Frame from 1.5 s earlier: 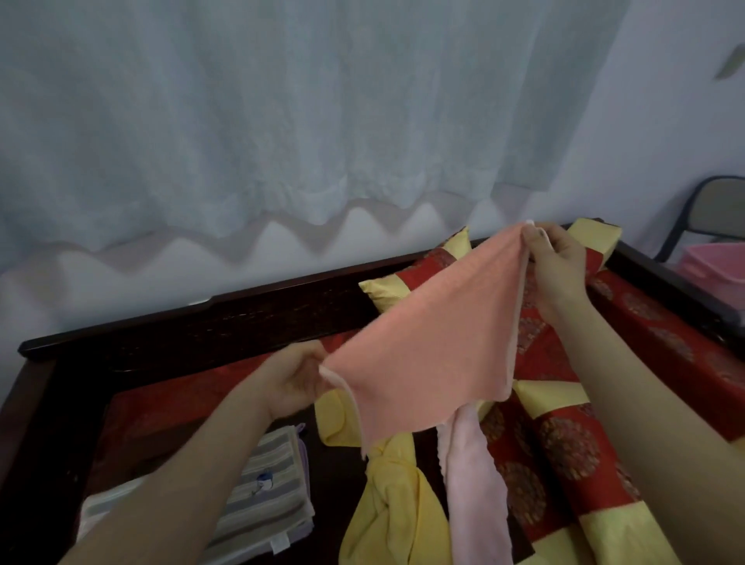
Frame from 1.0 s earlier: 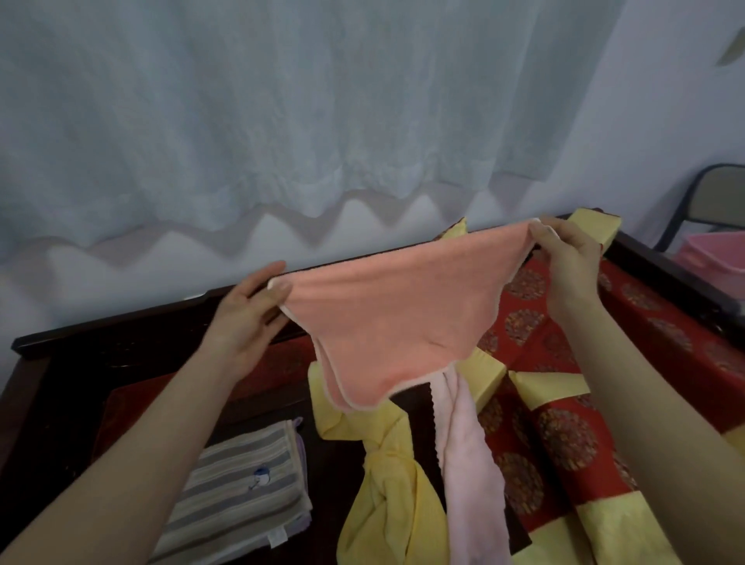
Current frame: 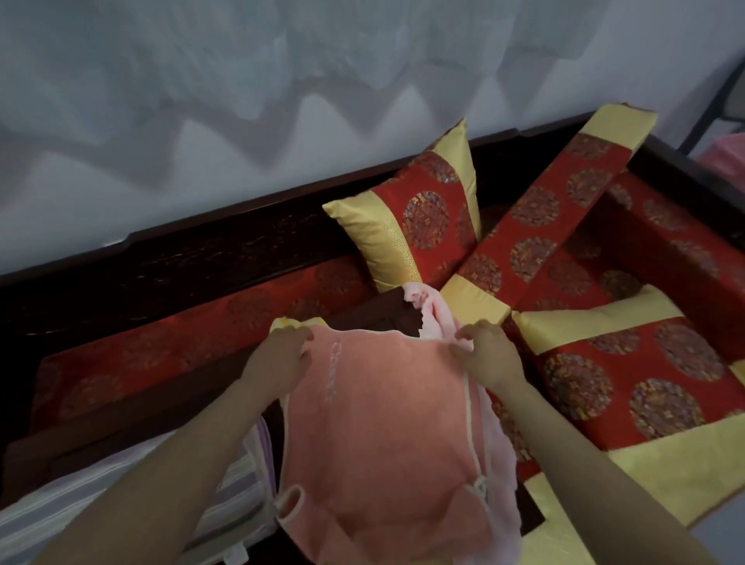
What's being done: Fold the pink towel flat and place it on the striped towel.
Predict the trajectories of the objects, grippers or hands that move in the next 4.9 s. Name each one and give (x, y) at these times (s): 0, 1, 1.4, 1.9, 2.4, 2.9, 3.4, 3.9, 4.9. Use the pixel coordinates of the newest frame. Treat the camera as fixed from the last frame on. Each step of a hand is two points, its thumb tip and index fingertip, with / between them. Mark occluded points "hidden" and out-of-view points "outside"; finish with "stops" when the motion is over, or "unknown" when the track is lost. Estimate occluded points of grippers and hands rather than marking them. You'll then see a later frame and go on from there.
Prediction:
salmon pink towel with white trim: (384, 443) (387, 433) (387, 432) (376, 339) (319, 179) (359, 290) (427, 449) (404, 418) (407, 409)
left hand: (307, 349)/(312, 333) (314, 355)/(310, 355) (328, 349)/(326, 348) (252, 259)/(257, 259) (91, 101)/(99, 111) (127, 149)/(146, 164) (245, 461)/(251, 465) (314, 354)/(319, 355) (333, 347)/(332, 345)
right hand: (451, 343)/(457, 337) (469, 365)/(471, 366) (457, 351)/(462, 344) (501, 247)/(506, 242) (539, 78)/(539, 103) (576, 117)/(580, 130) (597, 443)/(619, 449) (486, 367)/(489, 372) (488, 367)/(496, 374)

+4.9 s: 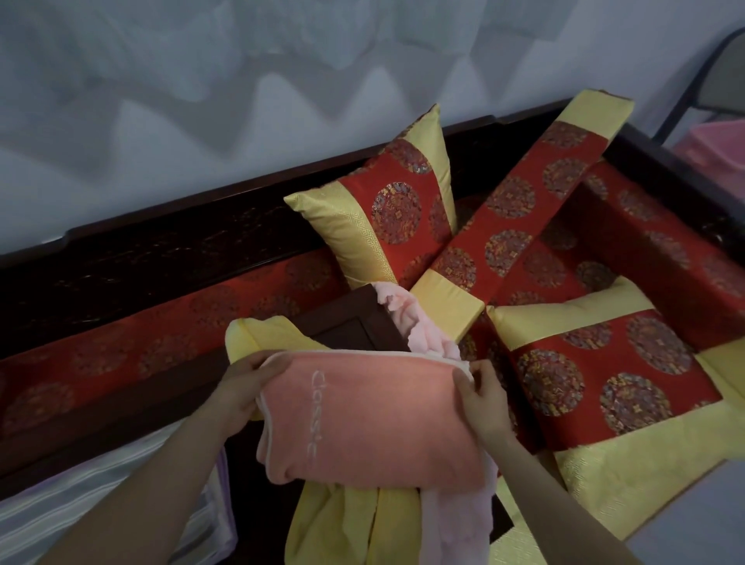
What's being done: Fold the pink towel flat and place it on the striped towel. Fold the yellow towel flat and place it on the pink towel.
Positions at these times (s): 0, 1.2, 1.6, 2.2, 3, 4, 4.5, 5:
salmon pink towel with white trim: (372, 419) (373, 424) (369, 423) (241, 453) outside outside stops
yellow towel: (355, 522) (355, 522) (355, 522) (355, 522) (355, 522) (310, 461) (260, 464) hidden
left hand: (291, 356)/(291, 353) (255, 475)/(270, 468) (279, 397)/(277, 424) (110, 427)/(114, 413) outside (327, 401)/(314, 421) (212, 373)/(231, 357) outside
right hand: (459, 371)/(466, 377) (444, 383)/(457, 384) (441, 386)/(454, 387) (368, 351)/(383, 348) (140, 474)/(138, 469) (355, 391)/(346, 403) (320, 396)/(302, 402) (169, 427)/(139, 357)

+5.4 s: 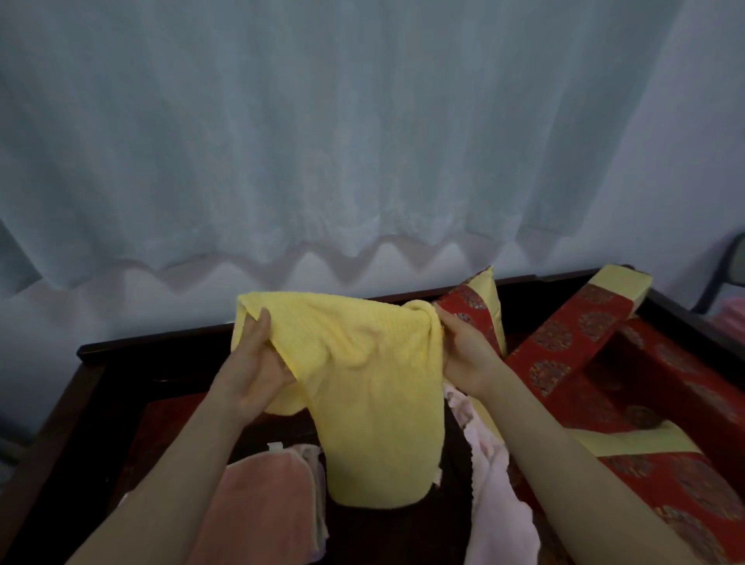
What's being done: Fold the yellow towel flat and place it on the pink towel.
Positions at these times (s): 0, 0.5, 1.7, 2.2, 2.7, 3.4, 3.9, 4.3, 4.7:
yellow towel: (367, 390) (352, 386) (397, 338) (404, 439) (404, 484) (405, 472) (410, 481) (410, 467) (414, 434)
left hand: (271, 306)/(291, 305) (279, 305)/(285, 300) (300, 274)/(305, 273) (312, 450)/(326, 452) (366, 503)/(368, 507) (358, 419)/(355, 412) (375, 419)/(370, 419) (370, 411)/(362, 406) (358, 373)/(342, 376)
right hand: (430, 301)/(406, 314) (442, 314)/(441, 319) (503, 276)/(511, 285) (495, 479)/(499, 467) (450, 499)/(451, 479) (455, 421)/(457, 421) (460, 435)/(459, 434) (465, 422)/(463, 422) (478, 369)/(482, 370)

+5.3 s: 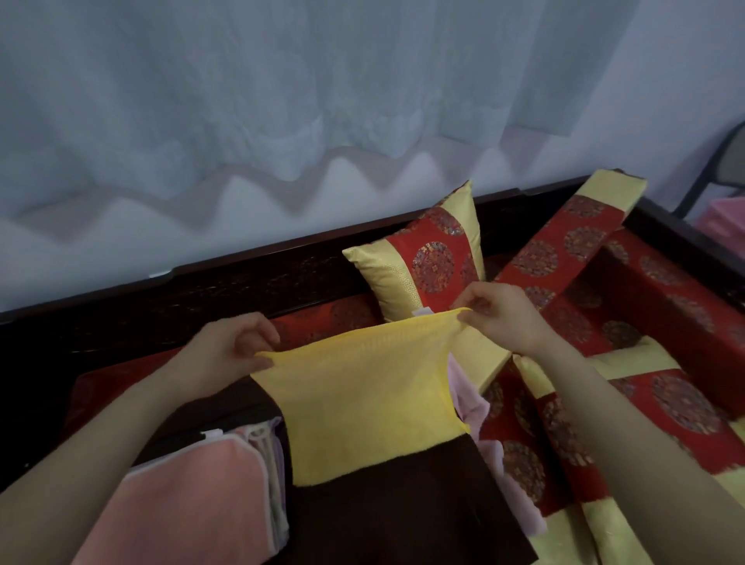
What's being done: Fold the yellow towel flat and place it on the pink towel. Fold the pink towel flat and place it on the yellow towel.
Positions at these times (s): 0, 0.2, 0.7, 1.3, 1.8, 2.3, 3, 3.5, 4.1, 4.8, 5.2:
yellow towel: (367, 396) (382, 379) (384, 448) (383, 461) (385, 484) (390, 475) (130, 544) (96, 552) stops
pale pink scalloped towel: (489, 448) (489, 448) (489, 448) (489, 448) (489, 448) (489, 448) (489, 448) (489, 448) (467, 408) (414, 284) (404, 290)
left hand: (273, 366)/(280, 346) (229, 425)/(236, 414) (279, 341)/(286, 347) (304, 512)/(314, 506) (333, 485)/(317, 486) (340, 438)/(322, 426) (5, 559)/outside (151, 463)/(140, 443) (323, 448)/(327, 435) (345, 319)/(341, 297) (419, 346)/(401, 302)
right hand: (463, 316)/(458, 314) (514, 323)/(506, 318) (459, 325)/(454, 322) (480, 491)/(472, 481) (455, 505)/(464, 504) (447, 456)/(463, 438) (204, 512)/(207, 458) (328, 439)/(335, 413) (417, 323)/(422, 335) (355, 96)/(352, 119) (343, 57)/(322, 63)

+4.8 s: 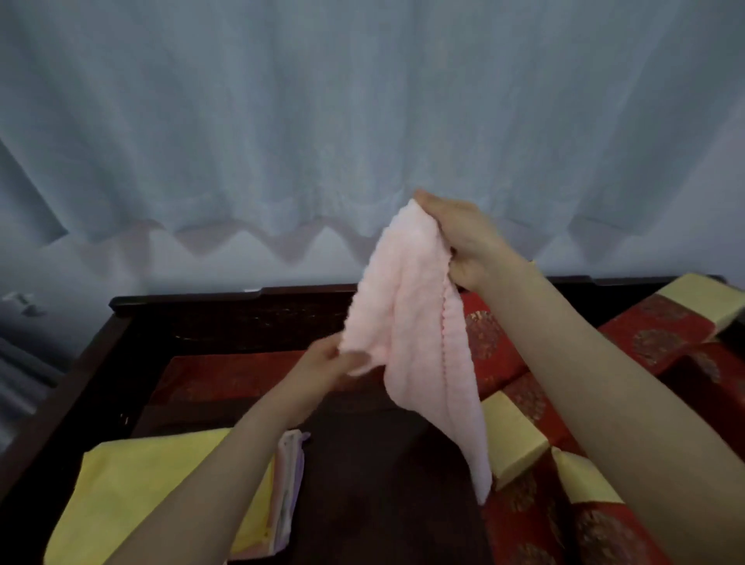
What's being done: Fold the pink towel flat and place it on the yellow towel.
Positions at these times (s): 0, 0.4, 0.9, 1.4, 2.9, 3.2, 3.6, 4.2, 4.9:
pale pink scalloped towel: (417, 332) (403, 329) (347, 396) (378, 385) (407, 308) (426, 358) (401, 538) (401, 540) (402, 530)
left hand: (371, 350)/(374, 334) (416, 383)/(415, 347) (335, 324)/(363, 330) (288, 331)/(289, 316) (308, 268)/(305, 268) (326, 341)/(322, 341) outside (354, 468)/(356, 436) (350, 452)/(350, 441)
right hand: (410, 194)/(404, 210) (406, 170)/(389, 174) (384, 314)/(407, 334) (436, 273)/(433, 275) (525, 225)/(520, 238) (523, 310)/(520, 316) outside (455, 473)/(467, 440) (467, 453)/(471, 453)

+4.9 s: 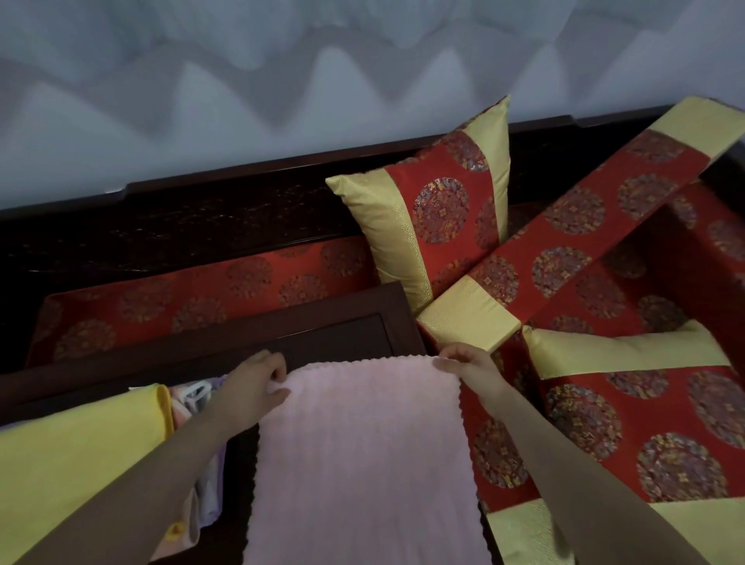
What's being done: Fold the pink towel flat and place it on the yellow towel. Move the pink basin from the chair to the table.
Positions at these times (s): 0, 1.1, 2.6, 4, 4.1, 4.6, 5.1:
pale pink scalloped towel: (363, 460) (372, 455) (367, 510) (115, 444) (115, 444) (115, 444) hidden
left hand: (286, 392)/(281, 383) (292, 381)/(286, 368) (293, 519)/(230, 491) outside outside unknown
right hand: (432, 364)/(437, 364) (450, 347)/(454, 350) (423, 504)/(452, 484) (127, 478)/(166, 449) (175, 494)/(228, 452) unknown

